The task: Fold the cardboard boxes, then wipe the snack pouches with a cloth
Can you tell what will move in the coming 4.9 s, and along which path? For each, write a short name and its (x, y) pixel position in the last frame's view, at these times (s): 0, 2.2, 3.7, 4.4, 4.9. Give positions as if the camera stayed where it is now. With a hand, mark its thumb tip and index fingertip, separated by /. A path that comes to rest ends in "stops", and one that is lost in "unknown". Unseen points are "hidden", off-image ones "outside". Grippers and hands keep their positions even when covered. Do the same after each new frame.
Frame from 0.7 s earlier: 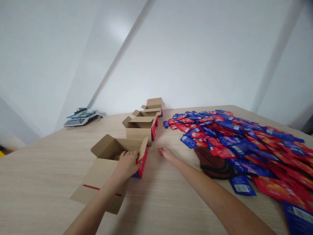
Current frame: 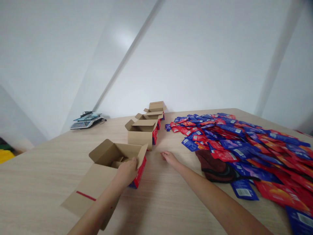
open cardboard box: (115, 166) (118, 131) stops
brown and black cloth: (216, 168) (216, 168) (208, 169) (207, 175) (208, 168)
blue snack pouch: hidden hidden hidden (187, 156) (177, 159)
left hand: (134, 167)/(135, 164) (129, 128)/(128, 123) (191, 155)/(191, 147) (183, 160)/(183, 157) (180, 161)/(181, 160)
right hand: (162, 154)/(160, 155) (164, 160)/(157, 159) (199, 168)/(199, 173) (196, 177)/(192, 166) (199, 161)/(193, 154)

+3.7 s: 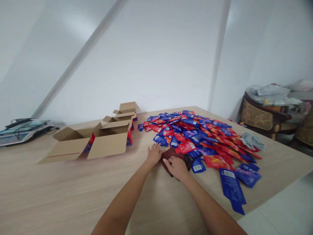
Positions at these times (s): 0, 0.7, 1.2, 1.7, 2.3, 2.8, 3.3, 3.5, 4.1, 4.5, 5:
brown and black cloth: (175, 160) (175, 165) (176, 159) (157, 166) (160, 164) (161, 167) (153, 170) (156, 169) (161, 166) (167, 166) (158, 167)
blue snack pouch: hidden (157, 153) (148, 158) (151, 154) (149, 161) (152, 162) (149, 170) (148, 173) (150, 170) (150, 168) (150, 167)
left hand: (161, 151)/(161, 144) (154, 157)/(154, 155) (151, 159)/(152, 158) (149, 160)/(154, 159) (151, 162)/(153, 158) (154, 166)/(157, 160) (154, 163)/(156, 157) (154, 168)/(156, 161) (149, 172)/(153, 162) (152, 169)/(152, 163) (148, 166)/(149, 163)
right hand: (167, 161)/(168, 165) (165, 170)/(161, 160) (167, 155)/(163, 150) (149, 170)/(142, 160) (154, 163)/(147, 159) (159, 163)/(152, 160) (150, 174)/(145, 162) (154, 168)/(148, 160) (148, 182)/(144, 163) (159, 171)/(151, 161) (148, 177)/(143, 162)

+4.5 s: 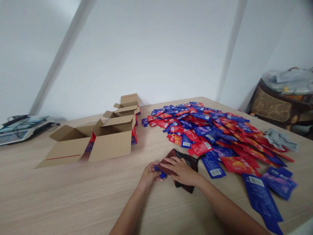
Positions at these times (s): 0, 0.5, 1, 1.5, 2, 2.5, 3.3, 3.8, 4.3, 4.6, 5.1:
brown and black cloth: (178, 168) (169, 170) (173, 166) (183, 162) (180, 162) (167, 170) (171, 162) (169, 168) (179, 157) (169, 163) (169, 183)
blue snack pouch: (160, 172) (160, 171) (159, 170) (163, 164) (162, 162) (160, 164) (156, 167) (152, 173) (162, 169) (160, 173) (151, 155)
left hand: (162, 173)/(161, 165) (158, 170)/(158, 165) (160, 169)/(159, 165) (160, 165)/(158, 163) (154, 167)/(154, 159) (160, 172)/(156, 160) (153, 167)/(150, 165) (156, 167)/(154, 166) (158, 169)/(153, 168) (159, 171)/(158, 167) (149, 162)/(150, 159)
right hand: (171, 175)/(161, 165) (159, 184)/(153, 167) (167, 172)/(160, 161) (177, 163)/(169, 154) (180, 156)/(175, 146) (160, 179)/(156, 164) (167, 170)/(160, 160) (168, 175)/(157, 164) (177, 159)/(170, 152) (168, 171)/(160, 161) (173, 186)/(163, 188)

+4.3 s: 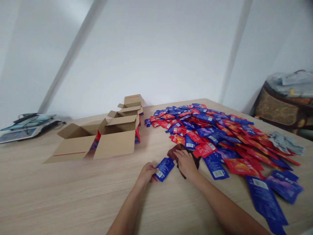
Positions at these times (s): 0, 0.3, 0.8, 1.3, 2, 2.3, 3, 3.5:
brown and black cloth: (182, 157) (172, 163) (171, 182) (174, 163) (182, 158) (165, 168) (169, 166) (175, 170)
blue snack pouch: (164, 168) (162, 172) (154, 154) (165, 164) (166, 166) (165, 168) (164, 176) (157, 156)
left hand: (160, 168)/(156, 167) (161, 170)/(161, 166) (152, 161)/(153, 158) (162, 172)/(164, 160) (158, 162)/(160, 167) unknown
right hand: (179, 159)/(173, 151) (170, 170)/(162, 160) (176, 184)/(165, 186) (174, 164)/(169, 153) (182, 158)/(176, 147) (165, 181)/(157, 167) (172, 172)/(160, 167) (182, 168)/(173, 166)

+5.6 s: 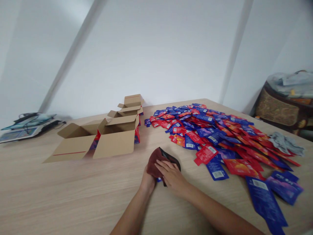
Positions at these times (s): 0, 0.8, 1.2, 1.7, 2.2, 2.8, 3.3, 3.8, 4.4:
brown and black cloth: (162, 164) (157, 176) (165, 186) (177, 160) (177, 159) (177, 163) (176, 163) (169, 157) (167, 161)
blue snack pouch: (159, 178) (151, 169) (147, 165) (149, 167) (110, 174) (93, 178) stops
red snack pouch: hidden hidden hidden hidden hidden hidden (167, 143) (165, 173) (162, 176)
right hand: (167, 177)/(156, 164) (164, 191)/(148, 186) (171, 187)/(160, 191) (172, 169)/(169, 160) (173, 169)/(169, 159) (175, 173)/(171, 170) (176, 172)/(167, 168) (170, 164)/(164, 153) (165, 169)/(159, 158)

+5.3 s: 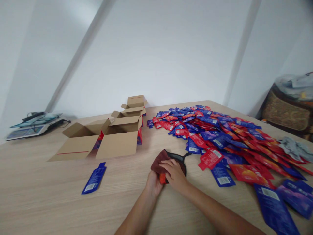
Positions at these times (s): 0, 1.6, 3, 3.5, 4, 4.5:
brown and black cloth: (167, 165) (170, 163) (174, 165) (167, 196) (154, 191) (176, 166)
red snack pouch: (163, 178) hidden (161, 173) (154, 167) (159, 165) (161, 169)
right hand: (168, 176)/(158, 167) (172, 173)/(163, 162) (179, 170)/(170, 160) (172, 203)/(164, 209) (162, 199)/(149, 186) (182, 166)/(171, 156)

